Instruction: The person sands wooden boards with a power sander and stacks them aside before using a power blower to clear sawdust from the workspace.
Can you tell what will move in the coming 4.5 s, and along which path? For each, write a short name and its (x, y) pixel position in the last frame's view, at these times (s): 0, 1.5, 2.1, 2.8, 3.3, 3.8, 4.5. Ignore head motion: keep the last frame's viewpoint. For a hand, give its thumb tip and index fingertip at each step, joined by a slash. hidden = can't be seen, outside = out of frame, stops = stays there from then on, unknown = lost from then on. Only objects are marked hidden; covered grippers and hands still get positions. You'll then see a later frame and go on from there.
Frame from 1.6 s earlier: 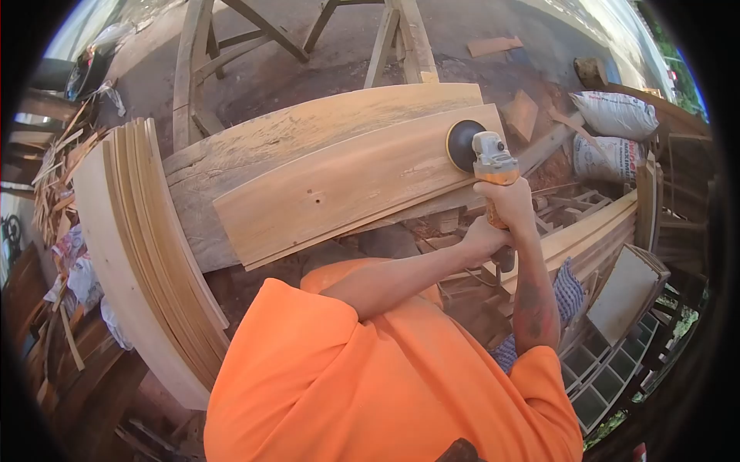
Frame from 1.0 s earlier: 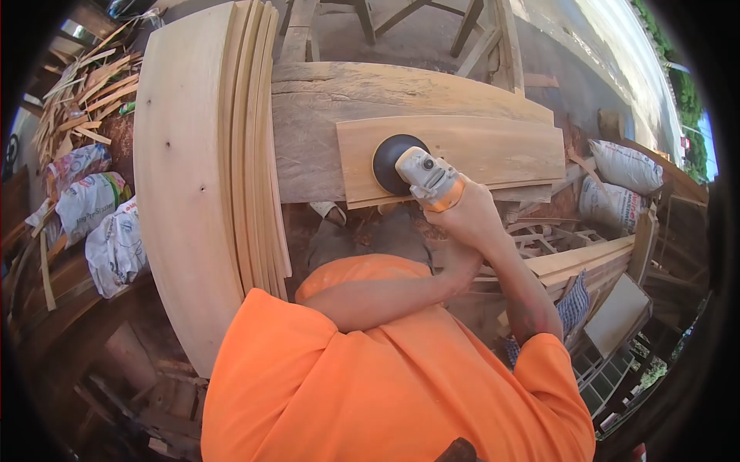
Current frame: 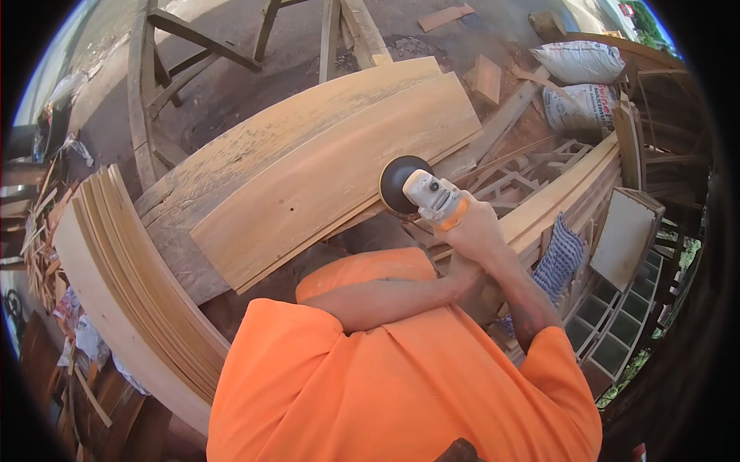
orange power sander: (439, 201) (317, 241) (422, 159) (478, 114) (344, 181) (495, 130) (267, 297)
pair of wooden boards: (341, 177) (341, 177) (341, 177) (330, 172) (349, 161) (332, 175) (336, 163)
left hand: (493, 250)/(491, 248) (407, 279)/(406, 269) (426, 282)/(421, 267) (224, 255)/(212, 257) (223, 257)/(215, 259) (202, 232)/(182, 222) (196, 224)/(199, 217)
right hand: (435, 225)/(452, 203) (321, 273)/(338, 241) (426, 190)/(439, 172) (468, 132)/(475, 129) (360, 212)/(381, 192) (485, 139)/(487, 137) (285, 317)/(297, 291)

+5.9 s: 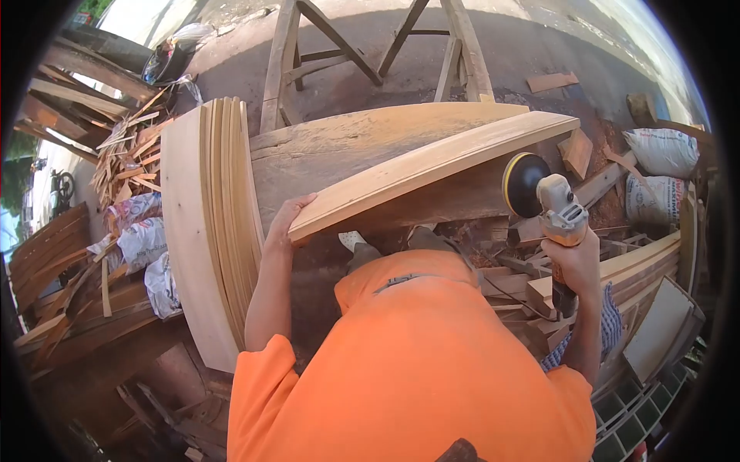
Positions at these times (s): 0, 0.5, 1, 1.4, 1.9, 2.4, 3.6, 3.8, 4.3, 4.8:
orange power sander: (562, 219) (391, 214) (392, 220) (543, 191) (532, 178) (471, 209) (623, 180) (602, 187) (360, 233) (447, 207)
pair of wooden boards: (434, 164) (449, 150) (448, 157) (438, 161) (434, 164) (433, 157) (439, 173) (424, 178) (436, 170) (417, 183)
left hand: (311, 196)/(322, 202) (324, 185)/(333, 185) (318, 182)/(321, 181) (311, 189)/(320, 193) (307, 190)/(319, 193) (313, 186)/(318, 192) (308, 185)/(319, 190) (310, 186)/(321, 190) stops
right hand: (550, 242)/(555, 226) (385, 246)/(402, 212) (382, 249)/(404, 214) (529, 217)/(542, 201) (524, 207)/(535, 183) (464, 239)/(492, 217) (616, 193)/(615, 186) (594, 204)/(594, 192) (363, 270)/(375, 234) (443, 249)/(455, 223)

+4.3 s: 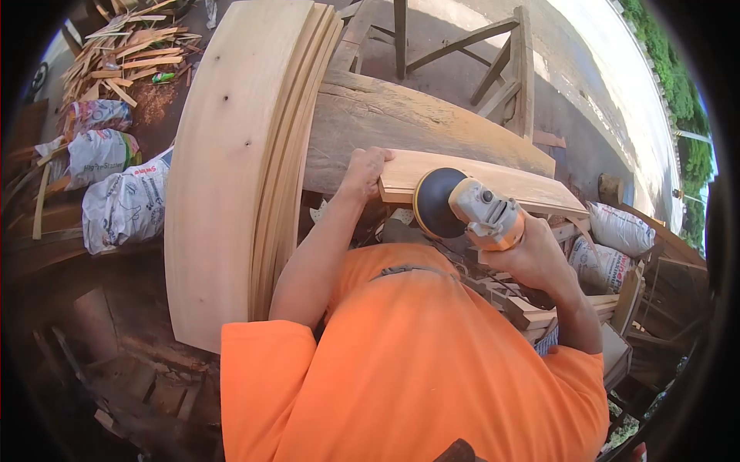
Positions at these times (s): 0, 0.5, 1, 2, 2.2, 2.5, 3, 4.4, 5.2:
orange power sander: (489, 217) (542, 220) (617, 244) (450, 183) (503, 193) (571, 216) (603, 233) (593, 258) (593, 247)
pair of wooden boards: (491, 182) (475, 185) (481, 188) (494, 159) (496, 160) (477, 157) (466, 160) (477, 201) (474, 220)
left hand: (392, 151)/(391, 156) (391, 153)/(394, 159) (382, 151)/(381, 159) (394, 125)/(401, 129) (380, 124)/(392, 131) (370, 128)/(382, 134) (368, 129)/(373, 140) (482, 201)/(473, 161) (473, 214)/(448, 214)
right hand: (491, 252)/(496, 223) (537, 250)/(539, 233) (612, 248)/(611, 248) (449, 209)/(473, 180) (496, 216)/(516, 184) (562, 227)/(571, 213) (597, 234)/(596, 231) (595, 253)/(594, 248) (590, 245)/(589, 241)

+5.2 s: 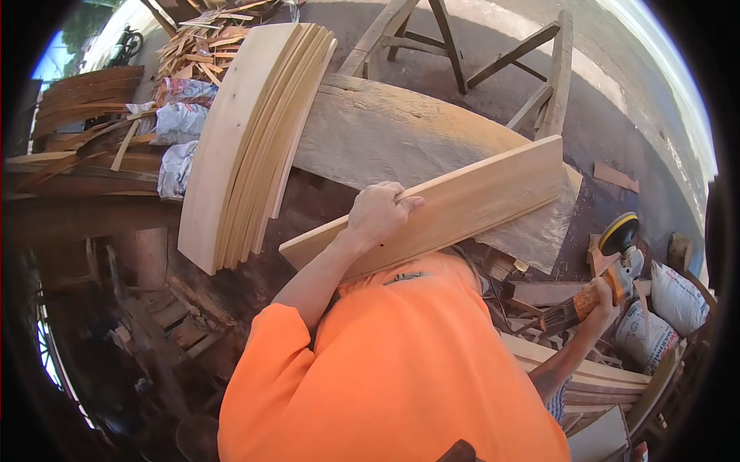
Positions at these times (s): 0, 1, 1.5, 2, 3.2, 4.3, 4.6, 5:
orange power sander: (606, 284) (566, 241) (556, 256) (521, 199) (531, 188) (539, 403) (529, 441) (499, 454)
pair of wooden boards: (434, 211) (238, 126) stops
left hand: (419, 199)/(400, 198) (475, 249)/(479, 238) (505, 291)/(501, 276) (491, 251)/(478, 216) (240, 182)/(216, 157) unknown
right hand: (601, 280)/(604, 277) (568, 237)/(567, 229) (570, 252)/(563, 234) (522, 204)/(509, 195) (513, 225)/(532, 220) unknown

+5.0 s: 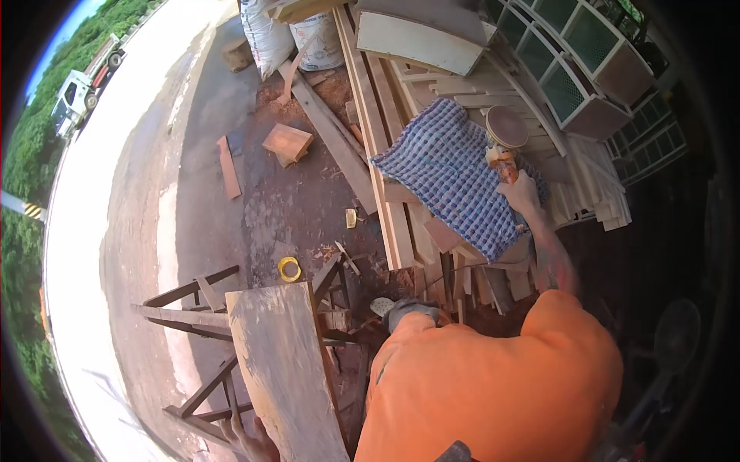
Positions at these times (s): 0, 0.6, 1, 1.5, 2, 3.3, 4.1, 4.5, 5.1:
left hand: (258, 421)/(238, 412) (260, 423)/(237, 419) (281, 448)/(257, 447) outside outside outside outside outside outside
right hand: (501, 187)/(515, 179) (492, 179)/(514, 173) (492, 182)/(515, 170) (496, 177)/(528, 154) (509, 144)/(514, 125) outside outside outside outside

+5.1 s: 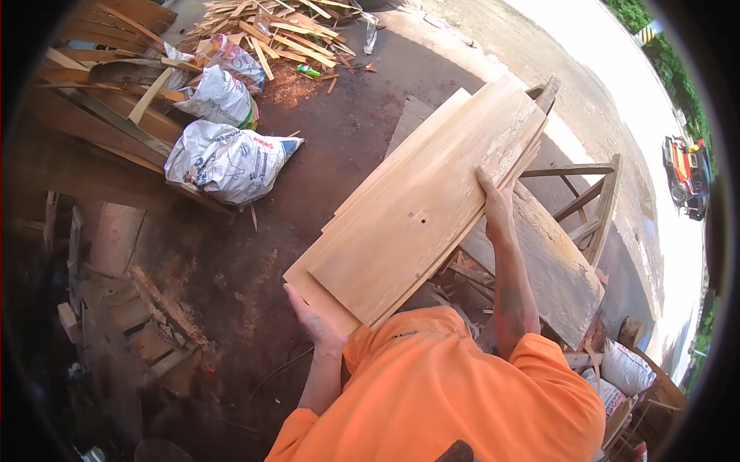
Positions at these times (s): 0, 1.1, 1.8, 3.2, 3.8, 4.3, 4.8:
pair of wooden boards: (430, 204) (366, 251) hidden hidden hidden hidden hidden
stack of wooden boards: (407, 208) (357, 271) (357, 271) hidden hidden hidden hidden
left hand: (284, 287)/(309, 263) (284, 350)/(281, 348) (336, 436)/(342, 430) outside outside outside outside
right hand: (483, 168)/(501, 163) (342, 221)/(385, 170) (213, 330)/(212, 325) outside outside outside outside

